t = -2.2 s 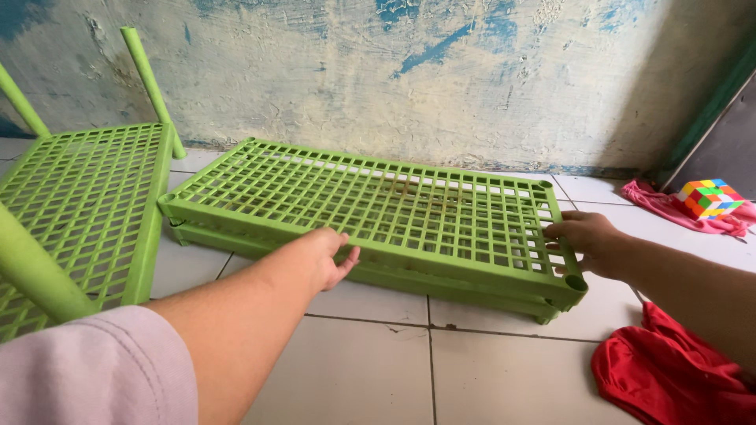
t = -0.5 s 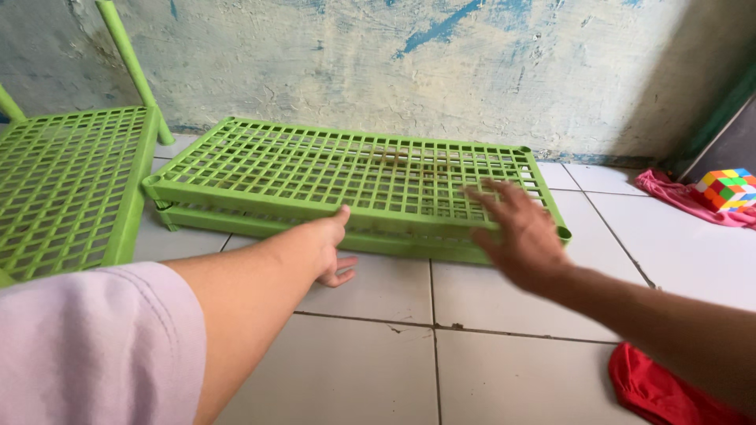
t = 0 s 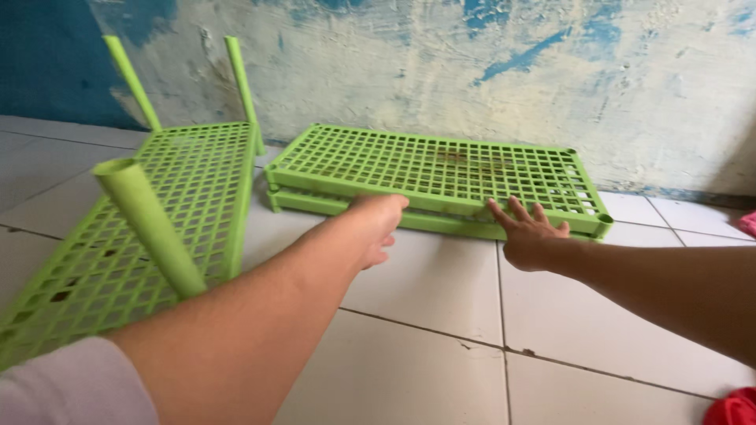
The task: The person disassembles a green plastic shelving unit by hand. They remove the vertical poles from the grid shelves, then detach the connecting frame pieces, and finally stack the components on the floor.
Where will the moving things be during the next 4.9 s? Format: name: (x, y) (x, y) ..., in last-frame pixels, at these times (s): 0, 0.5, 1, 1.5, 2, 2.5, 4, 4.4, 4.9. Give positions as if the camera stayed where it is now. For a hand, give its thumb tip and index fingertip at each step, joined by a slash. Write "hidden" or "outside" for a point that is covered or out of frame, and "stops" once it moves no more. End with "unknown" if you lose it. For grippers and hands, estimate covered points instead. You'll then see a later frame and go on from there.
green grid shelf with feet: (165, 207) (165, 207) (190, 222) (198, 210) (239, 208) (259, 193) (248, 201) (227, 190) (223, 123)
green plastic pole: hidden outside outside (67, 316) hidden hidden hidden hidden hidden
green plastic pole: (151, 230) (151, 230) (288, 241) (403, 176) (461, 296) (459, 317) (437, 259) (402, 175) (395, 112)
green plastic pole: (132, 85) (132, 85) (106, 89) (30, 126) (137, 40) (142, 33) (146, 36) (116, 49) (157, 36)
green plastic pole: (242, 80) (242, 80) (105, 82) outside (72, 130) (58, 123) (77, 144) (73, 122) (128, 92)
short green flared foot: (259, 142) hidden hidden hidden hidden (211, 175) hidden hidden hidden
left hand: (405, 198)/(392, 204) outside outside (227, 224)/(210, 205) (302, 375)/(153, 262) (328, 343)/(176, 233) (192, 311)/(74, 204) (67, 222)/(19, 177) (38, 140)/outside
right hand: (512, 242)/(489, 200) (251, 285)/(269, 210) (253, 236)/(275, 251) (224, 321)/(255, 283) (292, 144)/(308, 192) (291, 83)/(349, 143) (446, 251)/(442, 280) (375, 256)/(393, 248) (354, 103)/(348, 141)

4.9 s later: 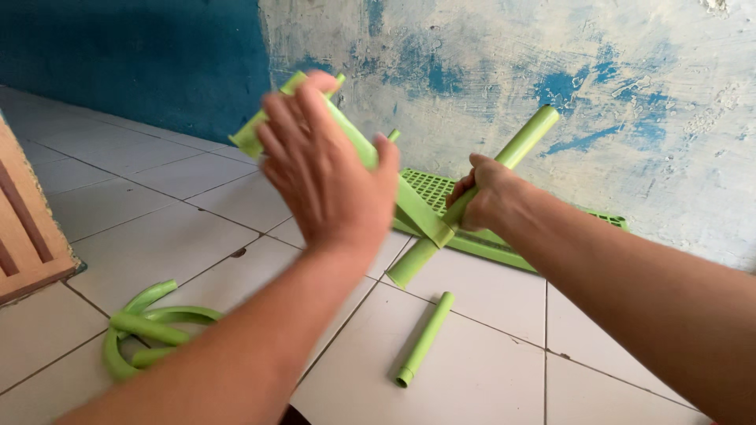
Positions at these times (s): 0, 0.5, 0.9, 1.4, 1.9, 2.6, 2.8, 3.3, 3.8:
green grid shelf with feet: (366, 159) (341, 135) (312, 136) (291, 126) (293, 125) (283, 122) (279, 119) (278, 129) (287, 174)
green plastic pole: (502, 165) (489, 148) (466, 141) (440, 80) (448, 84) (435, 65) (430, 53) (472, 37) (446, 289)
green plastic pole: (327, 99) (351, 93) (342, 99) (325, 98) (327, 97) (319, 96) (313, 91) (316, 99) (302, 129)
green plastic pole: (392, 137) (402, 148) (395, 154) (386, 144) (392, 137) (387, 127) (381, 124) (382, 133) (375, 140)
short green flared foot: (287, 145) (305, 136) (302, 145) (299, 158) (299, 158) (300, 158) (293, 160) hidden hidden
left hand: (380, 152)/(323, 97) (438, 221)/(364, 125) (413, 222)/(323, 134) (405, 190)/(296, 116) (415, 184)/(300, 113) (409, 173)/(290, 106) (410, 170)/(292, 101) (390, 186)/(271, 115) (369, 187)/(236, 146)
right hand: (479, 157)/(477, 176) (464, 142)/(461, 158) (436, 135)/(437, 152) (402, 93)/(432, 108) (425, 80)/(427, 103) (417, 51)/(425, 81) (417, 40)/(445, 70) (471, 6)/(494, 31) (455, 255)/(457, 273)

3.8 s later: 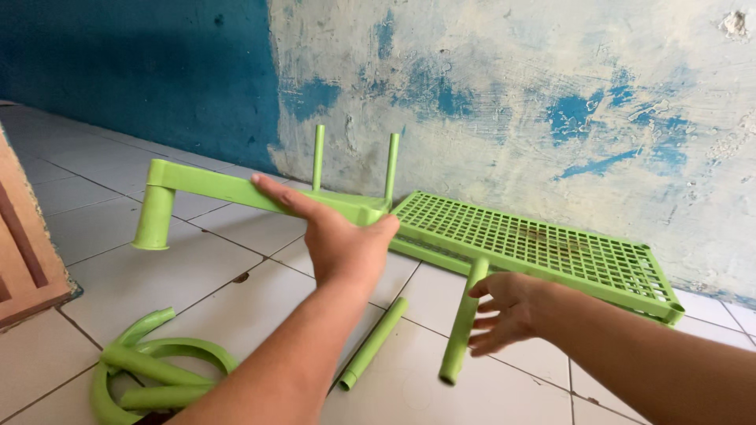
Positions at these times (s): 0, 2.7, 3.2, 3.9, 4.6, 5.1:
green grid shelf with feet: (301, 203) (311, 111) (310, 100) (323, 152) (268, 166) (306, 243)
green plastic pole: (464, 321) (379, 357) stops
green plastic pole: (318, 157) hidden (462, 84) (425, 275) (468, 271) (465, 378)
green plastic pole: (391, 168) hidden hidden (426, 61) (342, 28) (406, 142)
short green flared foot: hidden hidden hidden (271, 37) (167, 48) (242, 146)
short green flared foot: hidden hidden (249, 132) (247, 279) (272, 330) (288, 365)
left hand: (384, 215)/(251, 175) (306, 153)/(289, 109) outside/(231, 8) (319, 160)/(325, 165) (286, 165)/(263, 145) (326, 185)/(302, 178)

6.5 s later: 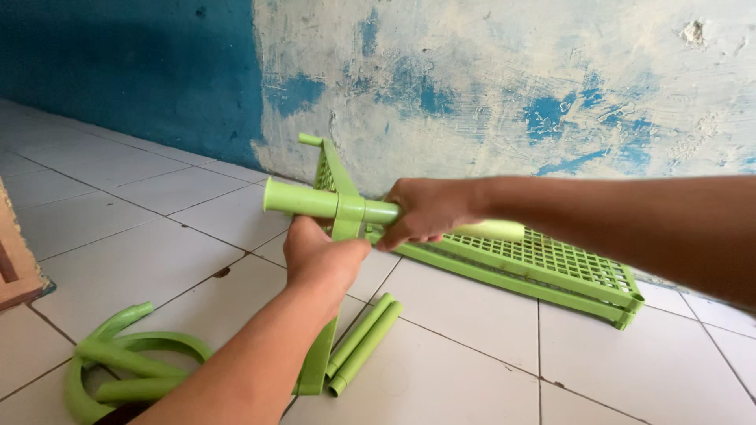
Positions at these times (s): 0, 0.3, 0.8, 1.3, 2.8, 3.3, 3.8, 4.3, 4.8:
green grid shelf with feet: (337, 248) (344, 244) (345, 243) (349, 254) (354, 244) (345, 246) (314, 254) (376, 218) (312, 220)
green plastic pole: (443, 221) (435, 229) (452, 224) (454, 234) (452, 237) (447, 253) (483, 239) (387, 396) (319, 419)
short green flared foot: (301, 198) (309, 204) (308, 202) (312, 216) (329, 211) (303, 208) (240, 205) (336, 191) (388, 168)
short green flared foot: hidden hidden hidden hidden hidden hidden (250, 381) (207, 292) (158, 193)
left hand: (366, 244)/(341, 210) (363, 247)/(334, 206) (367, 245)/(339, 211) (368, 252)/(351, 224) (376, 255)/(356, 216) (356, 262)/(338, 218) (316, 256)/(312, 229) (379, 251)/(361, 206) (264, 193)/(192, 228)
right hand: (381, 246)/(399, 243) (390, 248)/(411, 251) (404, 255)/(419, 255) (413, 242)/(419, 239) (407, 235)/(410, 226) (388, 267)/(390, 258) (456, 244)/(454, 236) (405, 205)/(394, 236) (387, 191)/(355, 204)

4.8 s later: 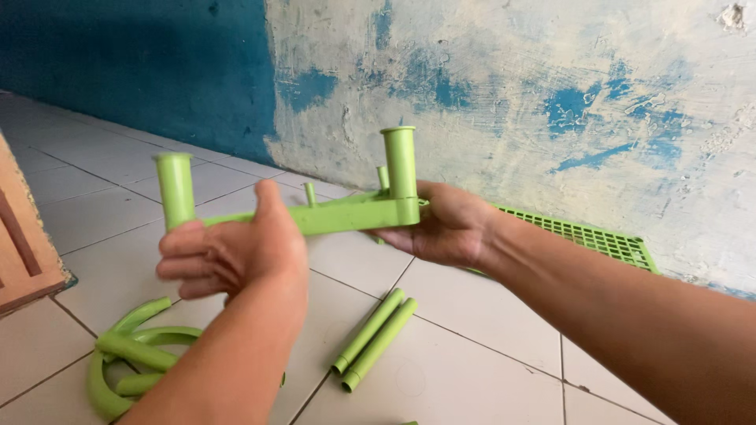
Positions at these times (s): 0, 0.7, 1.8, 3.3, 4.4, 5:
green grid shelf with feet: (325, 215) (288, 160) (343, 174) (326, 199) (367, 256) (357, 268)
short green flared foot: (400, 162) (392, 255) (384, 300) (366, 418) stops
short green flared foot: (176, 189) (287, 32) (393, 63) (340, 79) (411, 205) (407, 235)
left hand: (277, 188)/(208, 223) (333, 190)/(273, 124) (354, 132)/(340, 136) (331, 161)/(315, 164) (348, 188)/(340, 164) (362, 213)/(368, 215)
right hand: (400, 186)/(368, 198) (387, 209)/(377, 249) (381, 326)/(390, 317) (422, 268)/(414, 272) (399, 179)/(406, 200) (394, 278)/(420, 277)

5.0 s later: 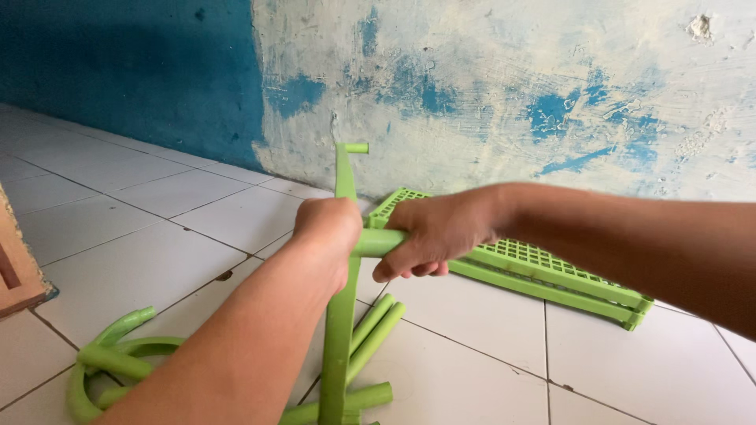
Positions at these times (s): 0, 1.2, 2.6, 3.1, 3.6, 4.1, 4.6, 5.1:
green grid shelf with feet: (343, 272) (319, 266) (321, 130) (313, 111) (306, 99) (291, 128) (316, 238) (353, 283)
short green flared foot: (387, 242) (410, 223) (548, 360) stops
left hand: (347, 216)/(354, 218) (316, 211)/(323, 214) (365, 221)/(326, 179) outside (344, 178)/(297, 116) (296, 184)/(294, 171) (261, 125)/(281, 151) (368, 203)/(376, 218)
right hand: (380, 282)/(406, 281) (419, 210)/(414, 206) (336, 120)/(332, 117) (331, 180)/(332, 149) (463, 32)/(390, 52) (423, 171)/(422, 181) (413, 318)/(413, 310) (411, 184)/(391, 250)

